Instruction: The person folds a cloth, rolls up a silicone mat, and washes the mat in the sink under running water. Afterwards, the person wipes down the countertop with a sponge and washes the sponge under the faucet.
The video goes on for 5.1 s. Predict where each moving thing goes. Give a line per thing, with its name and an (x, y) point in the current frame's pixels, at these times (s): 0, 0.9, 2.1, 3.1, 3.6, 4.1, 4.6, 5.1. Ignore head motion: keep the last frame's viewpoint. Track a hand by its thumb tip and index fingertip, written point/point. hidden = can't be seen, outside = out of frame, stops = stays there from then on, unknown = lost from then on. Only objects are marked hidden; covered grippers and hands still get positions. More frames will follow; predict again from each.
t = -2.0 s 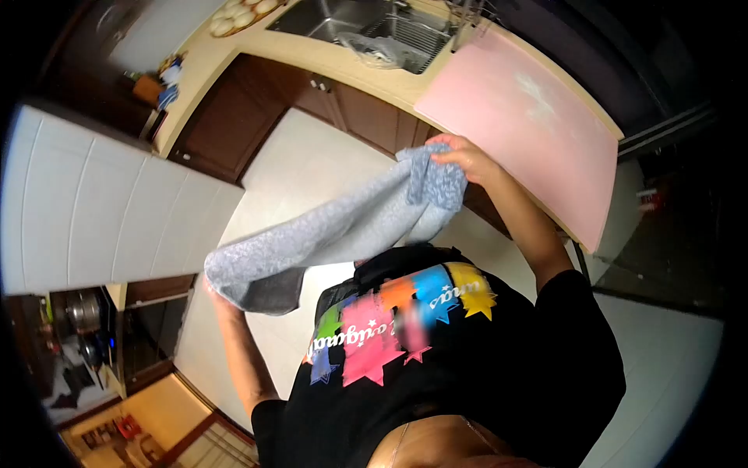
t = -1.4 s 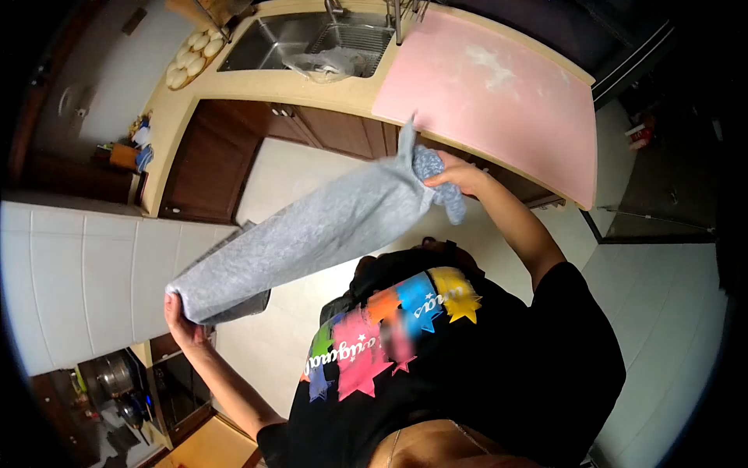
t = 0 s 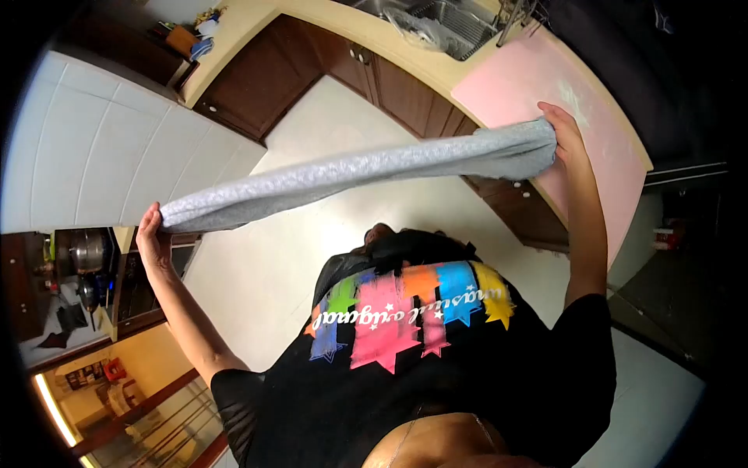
gray-blue cloth: (356, 170) (354, 195) (371, 209) (384, 128) (357, 185) (393, 218) (380, 155) (413, 223)
left hand: (154, 212)/(156, 203) (165, 239)/(167, 231) (371, 165)/(390, 171) (289, 162)/(289, 151) (280, 210)/(278, 207) (314, 232)/(311, 243) (384, 186)/(356, 149) (377, 220)/(375, 212)
right hand: (543, 111)/(539, 105) (574, 133)/(565, 124) (380, 174)/(377, 167) (477, 66)/(454, 59) (475, 144)/(458, 136) (468, 190)/(459, 183) (417, 169)/(407, 157) (446, 203)/(437, 184)

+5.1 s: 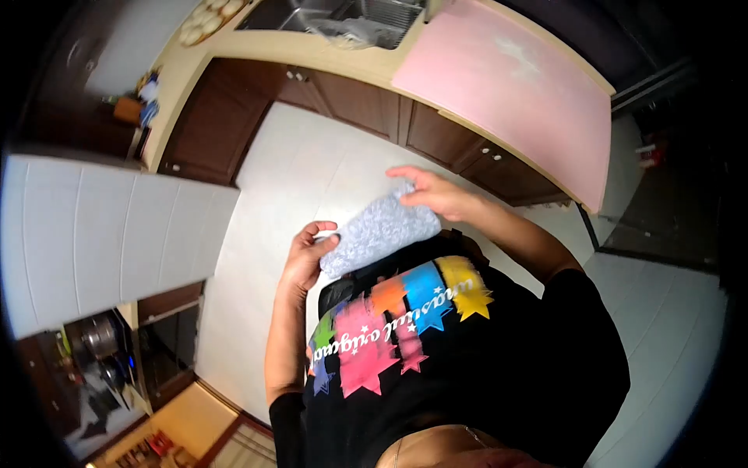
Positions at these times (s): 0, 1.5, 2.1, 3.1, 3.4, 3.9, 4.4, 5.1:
gray-blue cloth: (376, 230) (371, 200) (502, 204) (586, 370) (586, 350) (515, 385) (480, 414) (576, 381)
left hand: (339, 239)/(337, 230) (363, 205)/(355, 177) (478, 210)/(475, 192) (601, 362)/(597, 334) (595, 342)/(589, 324) (546, 329)/(539, 314) (529, 324)/(523, 309) (588, 383)/(589, 362)
right hand: (403, 200)/(389, 184) (384, 188)/(383, 160) (496, 238)/(540, 213) (603, 386)/(605, 359) (596, 364)/(600, 359) (511, 384)/(513, 395) (478, 413)/(474, 429) (581, 405)/(568, 385)

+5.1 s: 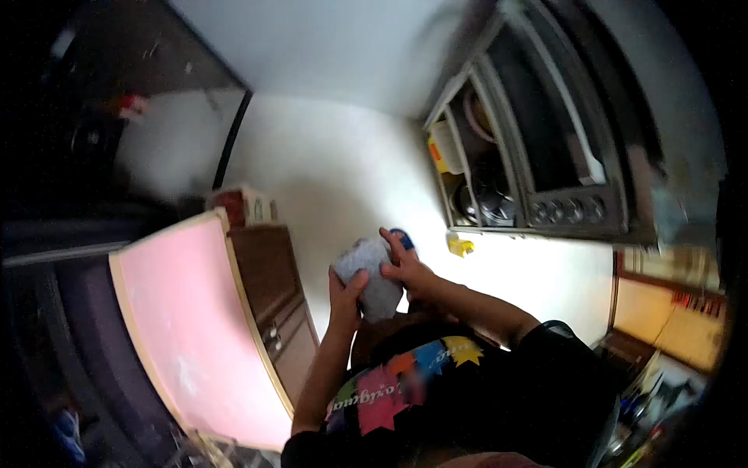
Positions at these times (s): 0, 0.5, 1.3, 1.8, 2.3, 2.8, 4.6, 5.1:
gray-blue cloth: (369, 275) (503, 338) (601, 386) (675, 344) (687, 331) (701, 318) (698, 223) hidden
left hand: (362, 273)/(350, 255) (473, 326)/(478, 299) (599, 386)/(605, 387) (670, 347)/(673, 345) (692, 328)/(689, 330) (694, 305)/(688, 297) (684, 298)/(679, 297) (672, 298)/(669, 297)
right hand: (380, 269)/(382, 233) (538, 344)/(534, 325) (614, 372)/(609, 363) (657, 365)/(651, 358) (684, 340)/(685, 327) (700, 325)/(701, 322) (697, 234)/(701, 235) (668, 244)/(670, 244)

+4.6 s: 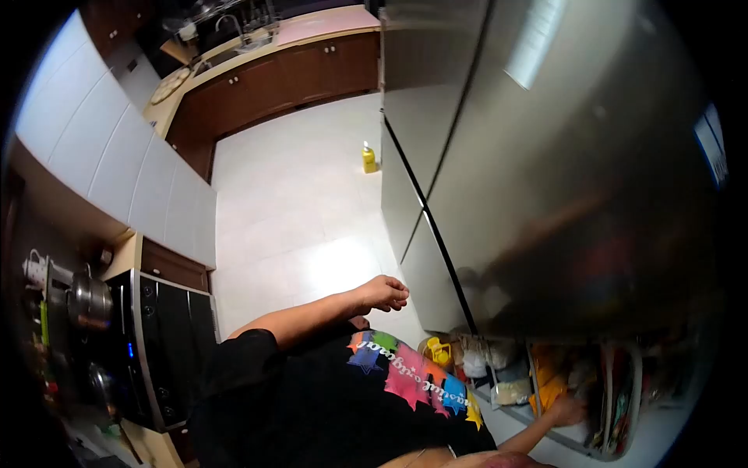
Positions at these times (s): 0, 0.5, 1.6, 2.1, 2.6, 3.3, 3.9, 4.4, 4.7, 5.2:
pink silicone mat: (325, 22) (325, 22) (325, 22) (325, 22) (325, 22) (508, 261) (538, 330) (544, 385) (523, 446) (577, 421)
left hand: (408, 294)/(407, 296) (395, 282)/(394, 283) (306, 224)/(310, 223) (411, 224)/(413, 220) (393, 208)/(386, 192) (355, 224)/(341, 207) (259, 176)/(281, 178) (223, 210)/(250, 204) (208, 246)/(231, 249) (324, 119)/(322, 131)
right hand: (571, 396)/(581, 404) (513, 394)/(518, 400) (448, 256)/(448, 256) (431, 323)/(431, 324) (500, 329)/(498, 333) (509, 397)/(507, 397) unknown

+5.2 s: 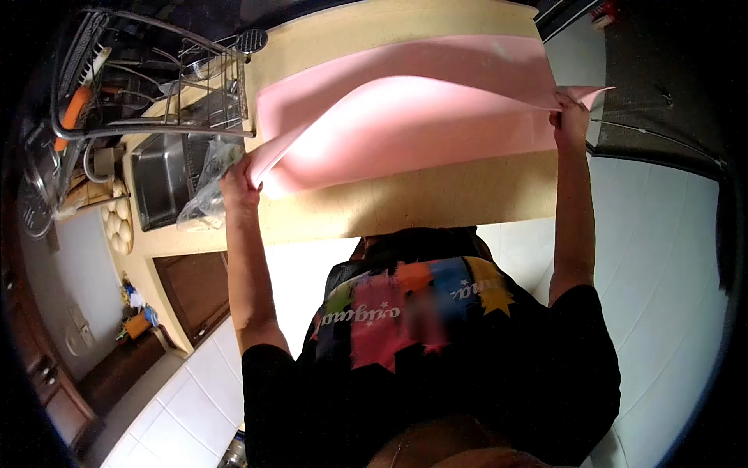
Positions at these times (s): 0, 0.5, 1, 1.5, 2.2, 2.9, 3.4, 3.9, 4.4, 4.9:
pink silicone mat: (409, 117) (456, 151) (503, 177) (489, 179) (462, 196) (524, 247) (504, 209) (510, 210) (490, 129) (595, 159)
left hand: (245, 154)/(248, 157) (282, 154)/(271, 153) (370, 152)/(335, 101) (333, 147)/(330, 122) (322, 167)/(327, 154) (255, 262)/(247, 254) (283, 229)/(266, 231) (362, 248)/(350, 218) (340, 165)/(345, 119) (574, 411)/(590, 401)
right hand: (556, 93)/(555, 96) (568, 92)/(565, 104) (587, 136)/(599, 93) (580, 134)/(578, 99) (600, 189)/(596, 176) (660, 261)/(663, 243) (587, 225)/(586, 210) (572, 267)/(583, 245) (566, 353)/(584, 338) (525, 436)/(523, 431)

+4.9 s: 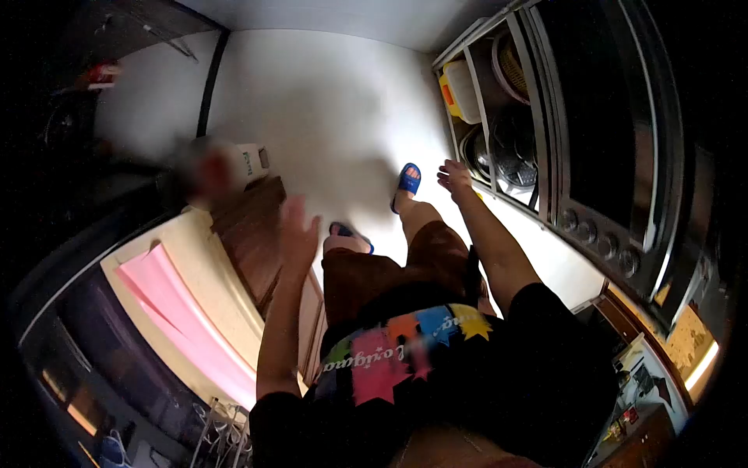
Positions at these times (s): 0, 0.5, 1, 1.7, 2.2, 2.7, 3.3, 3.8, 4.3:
white lid with orange handle: (463, 91) (463, 91) (480, 87) (463, 91) (457, 90) (396, 93) (386, 91) (393, 80) (331, 67)
yellow-rimmed storage box: (449, 95) (449, 95) (459, 97) (416, 108) (403, 106) (352, 127) hidden hidden (238, 211)
left hand: (314, 220)/(299, 199) (435, 97)/(421, 87) (460, 70)/(449, 61) (417, 72)/(416, 69) (404, 77)/(400, 71) (351, 94)/(348, 91) (345, 117)/(342, 115) (321, 116)/(313, 109) (211, 209)/(201, 208)
right hand: (444, 161)/(442, 162) (478, 120)/(471, 123) (485, 102)/(485, 100) (472, 111)/(471, 108) (476, 98)/(479, 98) (432, 90)/(436, 96) (409, 81)/(418, 84) (410, 69)/(411, 70) (287, 111)/(278, 93)

